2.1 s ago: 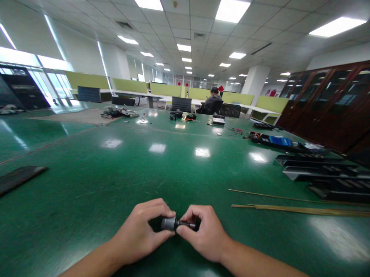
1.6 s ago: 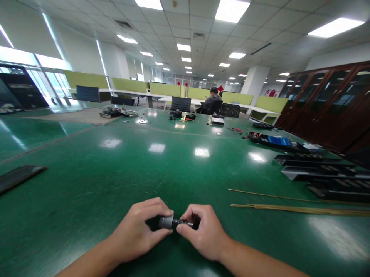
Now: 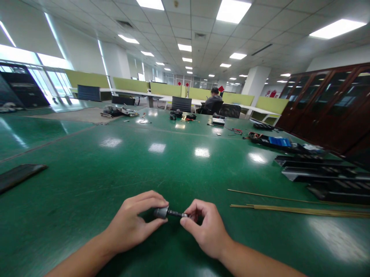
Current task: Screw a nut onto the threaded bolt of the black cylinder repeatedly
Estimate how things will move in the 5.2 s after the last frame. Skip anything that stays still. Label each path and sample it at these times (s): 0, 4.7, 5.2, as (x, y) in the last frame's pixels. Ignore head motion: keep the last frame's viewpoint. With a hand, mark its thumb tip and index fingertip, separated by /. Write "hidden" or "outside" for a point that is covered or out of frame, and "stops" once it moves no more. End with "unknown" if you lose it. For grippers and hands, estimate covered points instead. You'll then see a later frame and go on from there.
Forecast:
right hand: (182, 219)/(185, 219) (169, 253)/(163, 244) (179, 233)/(177, 223)

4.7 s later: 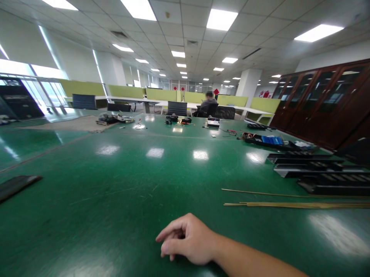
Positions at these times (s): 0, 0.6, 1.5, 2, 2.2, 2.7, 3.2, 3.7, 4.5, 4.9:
black and grey cylinder with threaded bolt: hidden hidden (159, 225) (160, 231) (160, 234) (161, 237) (159, 235) (157, 232) (155, 229) (154, 227)
right hand: (160, 252)/(155, 245) (169, 232)/(168, 223) (172, 237)/(171, 216) (170, 240)/(168, 231) (169, 243)/(169, 235) (169, 244)/(170, 239) (171, 242)/(171, 239) (172, 240)/(172, 237) (172, 234)/(174, 234) (172, 233)/(176, 232)

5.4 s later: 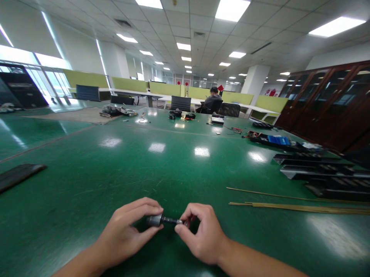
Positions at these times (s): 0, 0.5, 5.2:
right hand: (180, 227)/(183, 226) (180, 227)/(183, 226) (168, 266)/(161, 247)

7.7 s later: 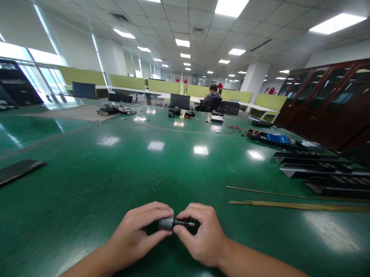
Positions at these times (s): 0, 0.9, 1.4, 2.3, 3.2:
black and grey cylinder with threaded bolt: (171, 224) (169, 223) (168, 222) (165, 217) (163, 214)
left hand: (167, 230)/(174, 216) (164, 227)/(171, 214) (163, 226)/(170, 213) (159, 222)/(166, 209) (158, 220)/(165, 207)
right hand: (176, 229)/(176, 225) (179, 227)/(179, 226) (180, 226)/(179, 225) (182, 221)/(182, 221) (185, 217)/(185, 219)

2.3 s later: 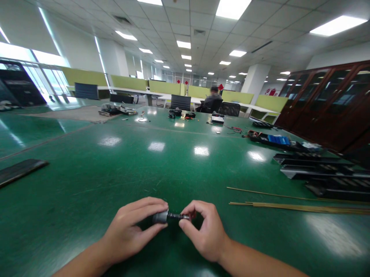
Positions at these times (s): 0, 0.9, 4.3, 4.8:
right hand: (183, 221)/(182, 221) (185, 217)/(186, 219) (170, 236)/(160, 235) (170, 239)/(161, 235)

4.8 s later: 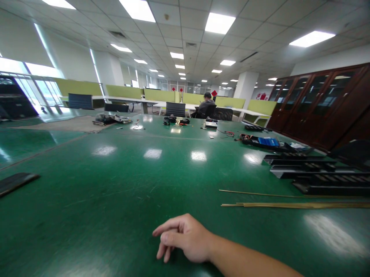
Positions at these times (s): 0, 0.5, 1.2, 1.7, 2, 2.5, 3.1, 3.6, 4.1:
black and grey cylinder with threaded bolt: hidden (108, 193) (162, 223) (162, 223) (162, 224) (161, 223) (159, 221) (158, 220) (157, 218)
right hand: (158, 241)/(151, 239) (171, 222)/(170, 215) (172, 231)/(167, 223) (166, 227)/(167, 225) (167, 227)/(167, 226) (167, 226)/(167, 225) (169, 223)/(169, 224) (170, 221)/(169, 223) (171, 220)/(170, 220)

